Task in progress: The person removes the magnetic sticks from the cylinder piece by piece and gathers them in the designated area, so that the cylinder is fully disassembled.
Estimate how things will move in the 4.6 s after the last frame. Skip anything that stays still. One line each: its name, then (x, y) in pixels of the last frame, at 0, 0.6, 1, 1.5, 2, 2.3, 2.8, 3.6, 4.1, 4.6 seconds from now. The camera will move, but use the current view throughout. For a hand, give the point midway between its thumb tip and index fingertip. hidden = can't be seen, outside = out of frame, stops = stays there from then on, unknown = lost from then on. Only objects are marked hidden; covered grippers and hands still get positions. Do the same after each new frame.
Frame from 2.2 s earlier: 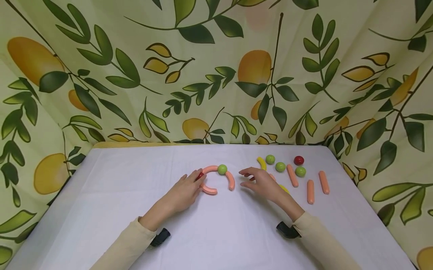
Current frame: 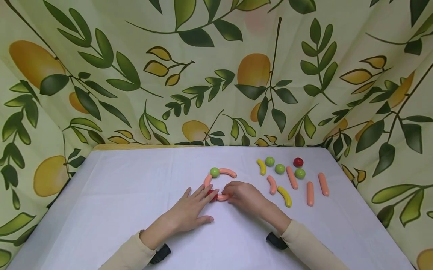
curved pink magnetic stick: (224, 197) (223, 198) (223, 197) (229, 187) (236, 180) (241, 179) (252, 174) (278, 175) (299, 180) (323, 196)
right hand: (227, 200) (225, 200) (225, 200) (231, 190) (237, 184) (241, 183) (251, 176) (281, 176) (303, 183) (327, 196)

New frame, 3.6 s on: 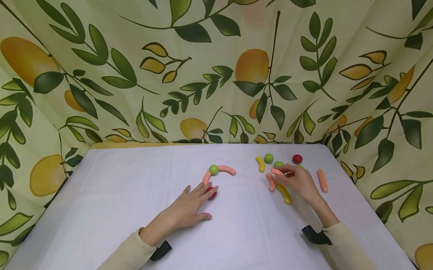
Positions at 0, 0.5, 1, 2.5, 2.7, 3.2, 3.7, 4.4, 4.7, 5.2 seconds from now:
curved pink magnetic stick: (277, 173) (298, 178) (322, 193) hidden (330, 205) stops
red magnetic ball: (212, 194) (212, 194) (212, 194) (212, 194) (212, 194) (212, 194) (212, 194) (214, 192) (219, 192) (225, 191)
curved pink magnetic stick: (206, 178) (206, 178) (206, 178) (206, 178) (206, 178) (206, 178) (206, 178) (208, 184) (209, 186) (215, 189)
right hand: (280, 174) (302, 180) (326, 193) (293, 189) (280, 188) (259, 185) (228, 189) (214, 195) (220, 195) (225, 193)

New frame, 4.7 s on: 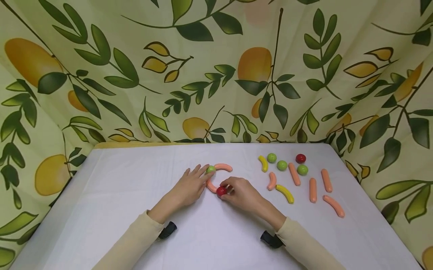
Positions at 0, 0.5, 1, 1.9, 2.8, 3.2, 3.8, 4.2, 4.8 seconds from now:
red magnetic ball: (221, 191) (227, 191) (233, 186) (234, 183) (233, 178) (237, 173) (247, 172) (264, 170) (280, 174)
curved pink magnetic stick: (211, 186) (217, 189) (220, 190) (224, 190) (225, 187) stops
green magnetic ball: (210, 170) (212, 172) (208, 178) stops
curved pink magnetic stick: (223, 167) (222, 166) (215, 167) stops
left hand: (212, 179) (218, 181) (217, 189) (222, 199) stops
right hand: (223, 195) (227, 193) (233, 190) (233, 186) (234, 178) (236, 174) (248, 173) (265, 170) (281, 174)

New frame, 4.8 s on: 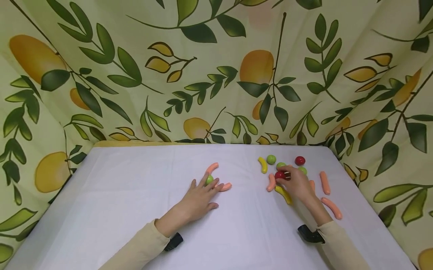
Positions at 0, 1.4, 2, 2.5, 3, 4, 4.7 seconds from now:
green magnetic ball: (209, 180) (209, 180) (209, 177) (209, 188) (210, 191) hidden (210, 192)
curved pink magnetic stick: (212, 167) (212, 167) (213, 167) (208, 172) (201, 177) hidden (201, 177)
right hand: (280, 175) (266, 177) (240, 185) (228, 187) (225, 185) (223, 193) (226, 186)

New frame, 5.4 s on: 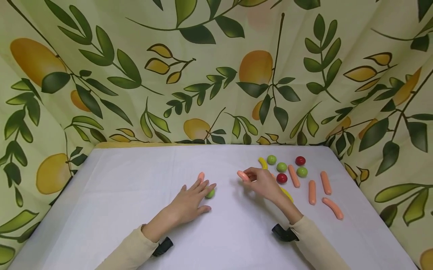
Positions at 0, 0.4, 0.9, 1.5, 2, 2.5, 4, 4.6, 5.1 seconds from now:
curved pink magnetic stick: (244, 176) (255, 175) (268, 178) (286, 184) (299, 194) (298, 198) stops
right hand: (245, 180) (256, 178) (269, 178) (287, 183) (301, 192) (299, 194) (244, 191) (217, 192) (215, 197)

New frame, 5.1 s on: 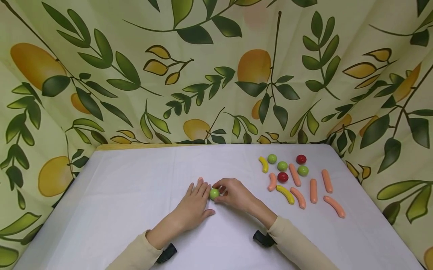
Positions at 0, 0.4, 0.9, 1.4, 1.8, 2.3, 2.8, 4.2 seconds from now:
green magnetic ball: (214, 194) (216, 193) (219, 192) (220, 191) (224, 191) (235, 189) (240, 188) (261, 179)
curved pink magnetic stick: (202, 183) (204, 187) (205, 187) (206, 186) (207, 187) (207, 186) (208, 187) (217, 187)
left hand: (213, 200) (207, 193) unknown
right hand: (215, 196) (216, 196) (216, 196) (219, 194) (222, 194) (234, 192) (240, 190) (261, 181)

